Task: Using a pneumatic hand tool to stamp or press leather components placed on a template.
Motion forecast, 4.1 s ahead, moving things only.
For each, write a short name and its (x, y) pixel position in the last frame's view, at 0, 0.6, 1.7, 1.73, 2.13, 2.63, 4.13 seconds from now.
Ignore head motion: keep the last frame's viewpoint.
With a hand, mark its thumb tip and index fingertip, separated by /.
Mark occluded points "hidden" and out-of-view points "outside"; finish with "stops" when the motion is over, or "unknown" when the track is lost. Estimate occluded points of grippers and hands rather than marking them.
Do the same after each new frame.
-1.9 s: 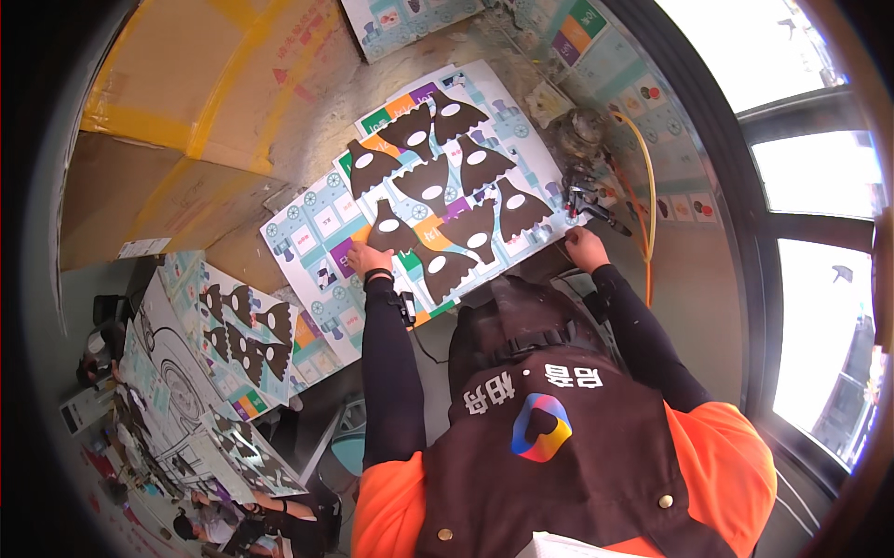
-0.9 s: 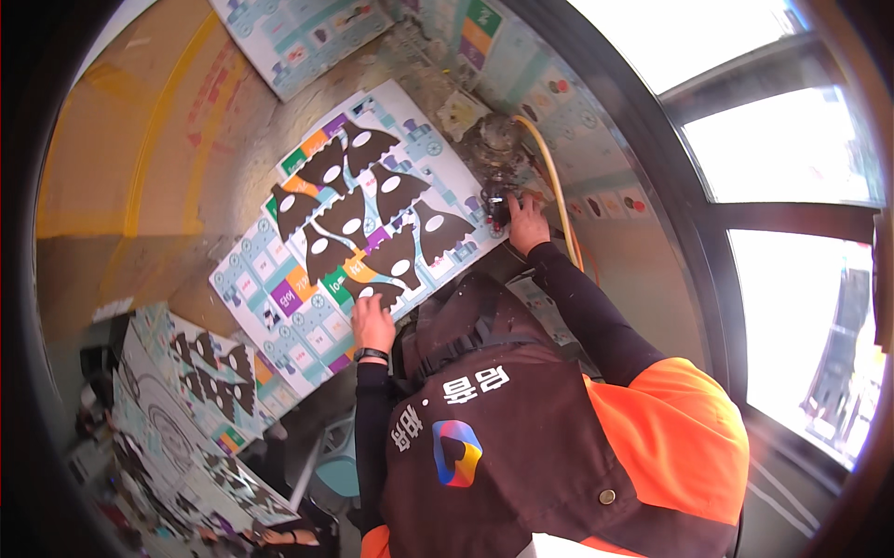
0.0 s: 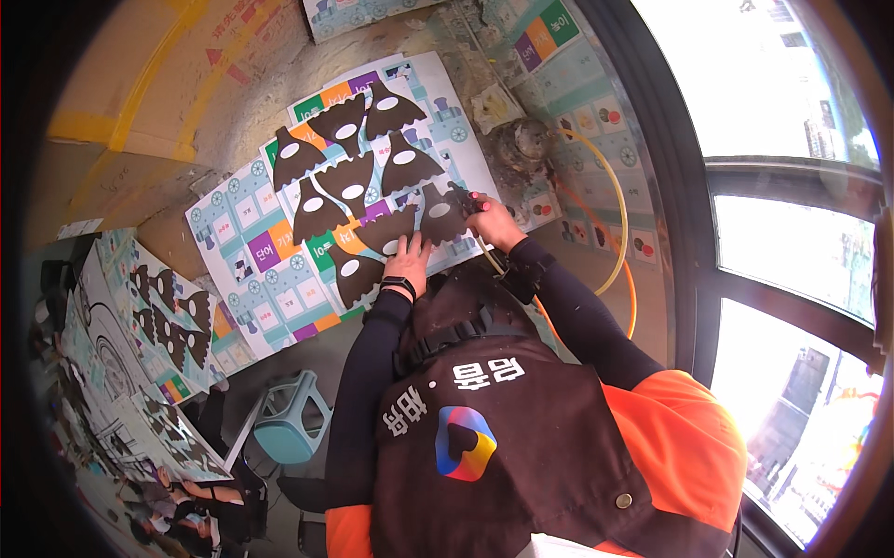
black pneumatic spray gun: (465, 202) (462, 208) (475, 218) (473, 218) (477, 202) (539, 203) (577, 194)
pale yellow hose: (622, 209) (629, 212) (628, 214) (628, 215) (628, 212) (630, 220) (531, 203)
right hand: (469, 223)/(468, 214) (471, 232)/(468, 224) (477, 234)/(472, 223) (476, 234)/(470, 224) (467, 220)/(468, 213) (505, 234)/(506, 218) (517, 216)/(531, 199)

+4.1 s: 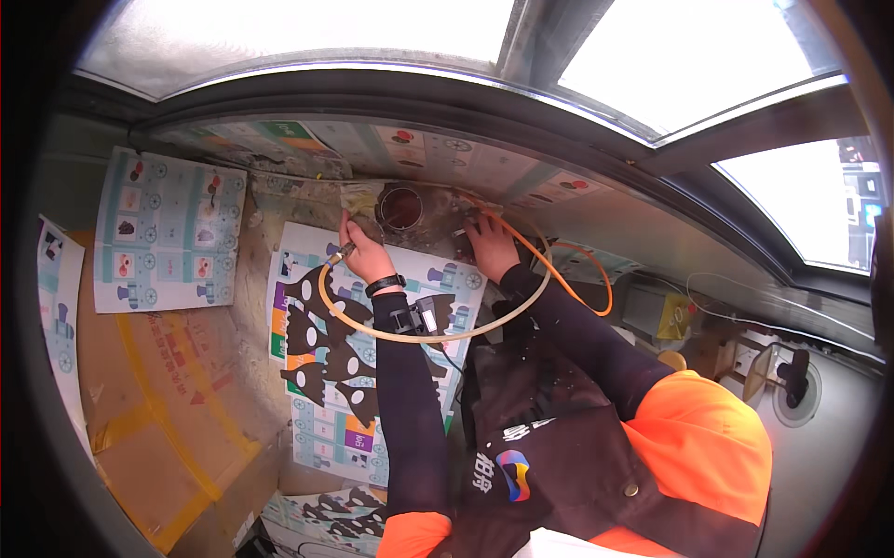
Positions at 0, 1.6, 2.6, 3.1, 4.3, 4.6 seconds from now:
black pneumatic spray gun: (467, 237) (461, 233) (456, 304) (430, 359) (430, 350) (431, 351)
pale yellow hose: (419, 339) (498, 283) (547, 172) (526, 214) stops
left hand: (352, 221)/(350, 209) (404, 207)/(394, 185) (440, 413)/(428, 404) (458, 387)/(451, 370) stops
right hand: (477, 248)/(471, 225) (473, 257)/(469, 230) (478, 314)/(469, 310) (450, 367)/(444, 360) (442, 357)/(443, 350) (445, 356)/(446, 351)

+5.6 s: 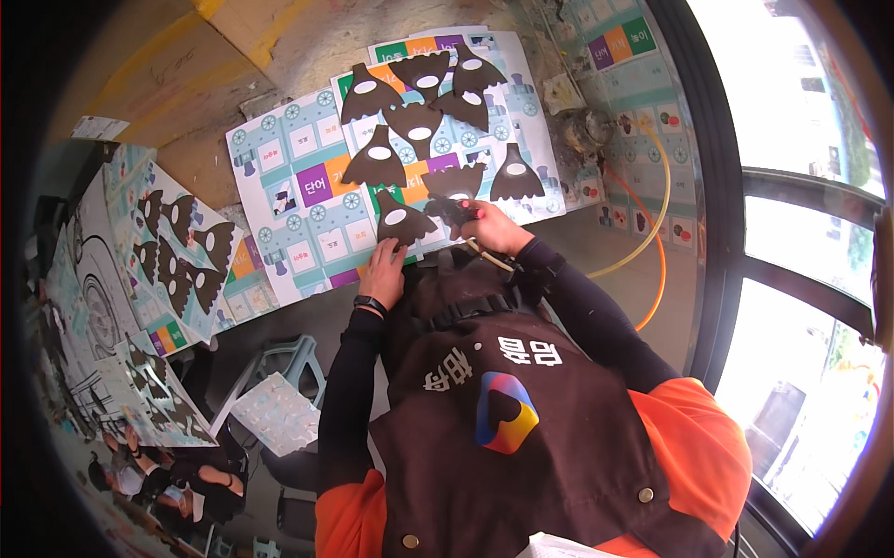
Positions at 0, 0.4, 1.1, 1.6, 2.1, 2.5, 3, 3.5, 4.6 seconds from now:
black pneumatic spray gun: (451, 212) (420, 212) (428, 215) (423, 219) (433, 211) (426, 221) (419, 143) (422, 147) (407, 150)
pale yellow hose: (666, 202) (659, 199) (658, 207) (656, 203) (661, 204) (659, 202) (651, 185) (653, 184) (647, 175)
left hand: (396, 271)/(405, 248) (386, 273)/(398, 249) (385, 272)/(397, 250) (387, 273)/(397, 251) (385, 271)/(397, 251) (386, 271)/(396, 251) (299, 189)/(287, 179) (372, 182)/(360, 189) (376, 187)/(364, 196)
right hand: (463, 233)/(457, 225) (422, 227)/(426, 219) (432, 230)/(436, 222) (430, 236)/(434, 235) (435, 227)/(437, 217) (434, 236)/(434, 232) (418, 169)/(417, 162) (425, 169)/(422, 165) (412, 168)/(411, 167)

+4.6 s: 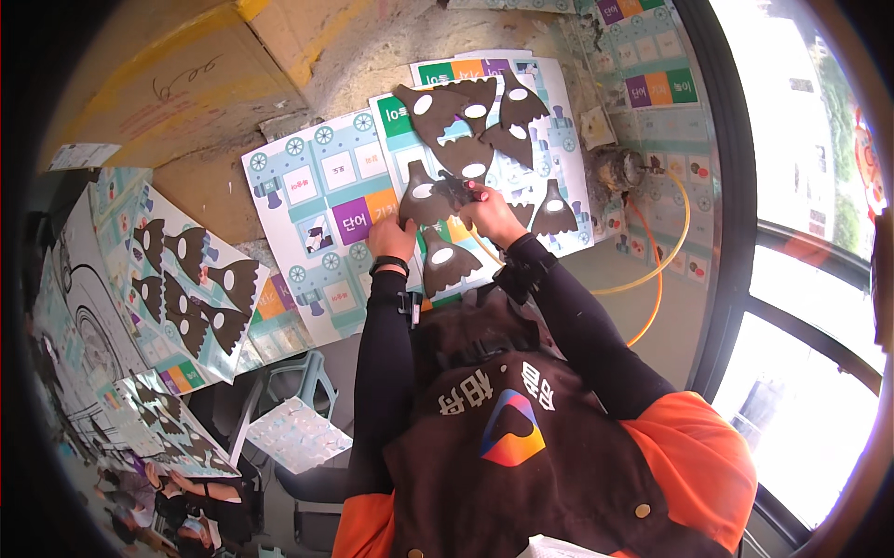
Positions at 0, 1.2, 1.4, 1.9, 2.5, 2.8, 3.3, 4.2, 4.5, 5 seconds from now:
black pneumatic spray gun: (455, 190) (458, 186) (465, 192) (456, 184) (520, 167) (505, 177) (509, 168) (520, 183) stops
brown leather piece with oval hole: (423, 198) (424, 200) (423, 199) (423, 199) (379, 275) stops
brown leather piece with oval hole: (465, 158) (465, 158) (465, 158) (465, 158) (481, 164) stops
left hand: (411, 220)/(398, 228) (409, 223)/(397, 230) (409, 223)/(398, 231) (410, 222)/(395, 232) (451, 185)/(452, 169) (445, 182)/(447, 166) (444, 186)/(448, 167) (450, 174)/(447, 162) (449, 171)/(442, 153) (444, 171)/(439, 157)
right hand: (462, 211)/(459, 207) (467, 207)/(464, 203) (473, 209)/(470, 206) (465, 202)/(461, 198) (526, 189)/(519, 183) (515, 194)/(510, 195) (516, 184)/(512, 184) (532, 203)/(529, 201) (528, 202)/(523, 200) (531, 195)/(525, 189)

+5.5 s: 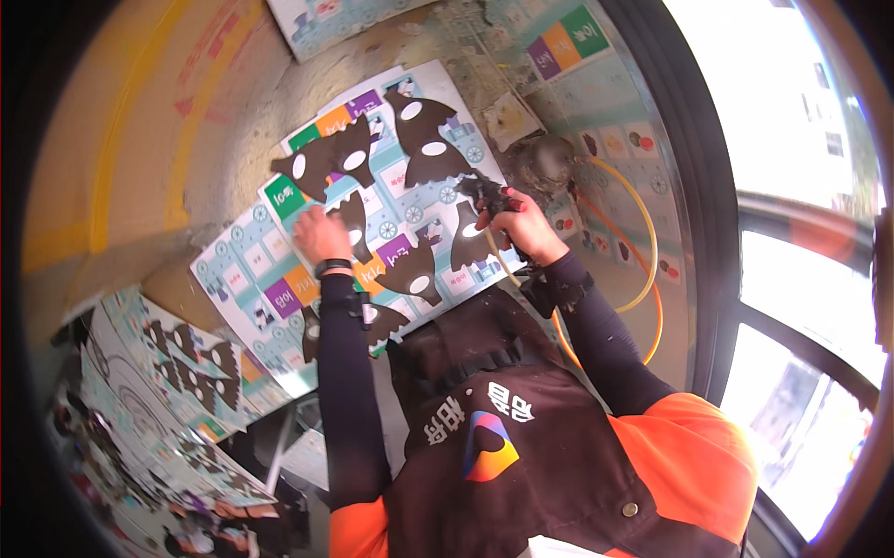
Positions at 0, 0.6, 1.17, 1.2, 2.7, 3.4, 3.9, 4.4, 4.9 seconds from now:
black pneumatic spray gun: (485, 195) (480, 198) (440, 184) (439, 184) (447, 196) (446, 208) (492, 204) (510, 205) (500, 152)
pale yellow hose: (652, 237) (645, 243) (641, 230) (641, 229) (646, 235) (646, 233) (652, 230) (657, 237) (647, 217)
brown leather piece with oval hole: (351, 223) (331, 244) stops
brown leather piece with oval hole: (434, 160) (422, 186) (422, 199) (421, 200) (420, 202) (420, 202) (431, 205) stops
left hand: (337, 213)/(324, 211) (413, 212)/(398, 221) (411, 238)/(412, 217) (412, 239)/(413, 216) (413, 246)/(409, 221) (414, 246)/(409, 219) (414, 222)/(393, 223) (430, 159)/(405, 159) (414, 163)/(413, 164)
right hand: (498, 224)/(484, 209) (486, 223)/(477, 213) (446, 206)/(444, 201) (447, 204)/(445, 200) (455, 216)/(452, 218) (453, 223)/(451, 223) (501, 229)/(491, 210) (517, 236)/(507, 214) (506, 179)/(495, 165)

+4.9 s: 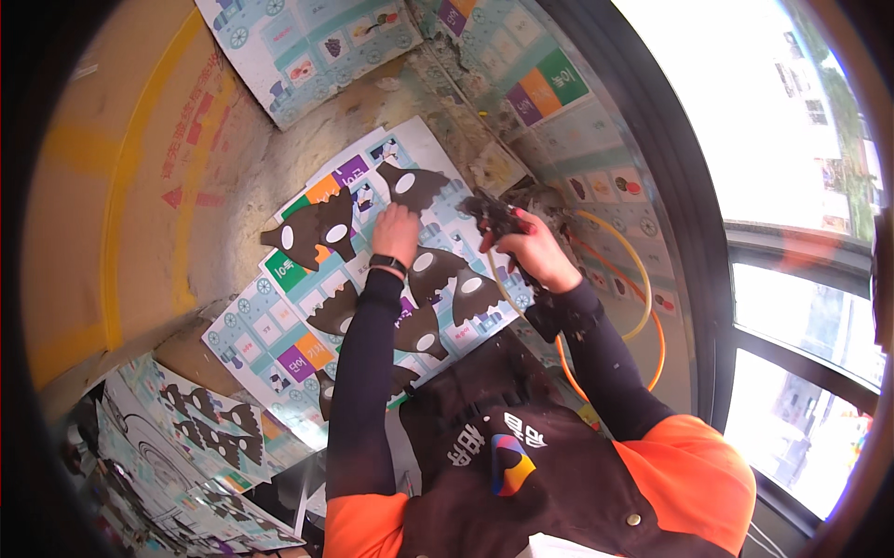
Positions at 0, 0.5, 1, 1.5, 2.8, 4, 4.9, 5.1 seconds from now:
black pneumatic spray gun: (493, 216) (427, 180) (424, 177) (437, 182) (434, 181) (418, 237) (379, 249) (373, 244)
pale yellow hose: (641, 268) (622, 254) (616, 246) (625, 250) (622, 250) (626, 266) (616, 262) (616, 261)
brown leather piece with oval hole: (335, 225) (335, 225) (335, 225) (335, 225) (335, 225) (346, 245) stops
left hand: (411, 222)/(410, 222) (402, 246)/(401, 231) (405, 246)/(401, 230) (405, 246)/(402, 229) (404, 253)/(402, 230) (366, 259)/(358, 260) (334, 263)/(339, 239) (333, 263)/(340, 237)
right hand: (501, 244)/(490, 229) (437, 203)/(433, 197) (431, 198)/(430, 196) (445, 203)/(444, 204) (442, 202)/(440, 200) (422, 258)/(413, 248) (390, 264)/(396, 268) (386, 258)/(388, 261)

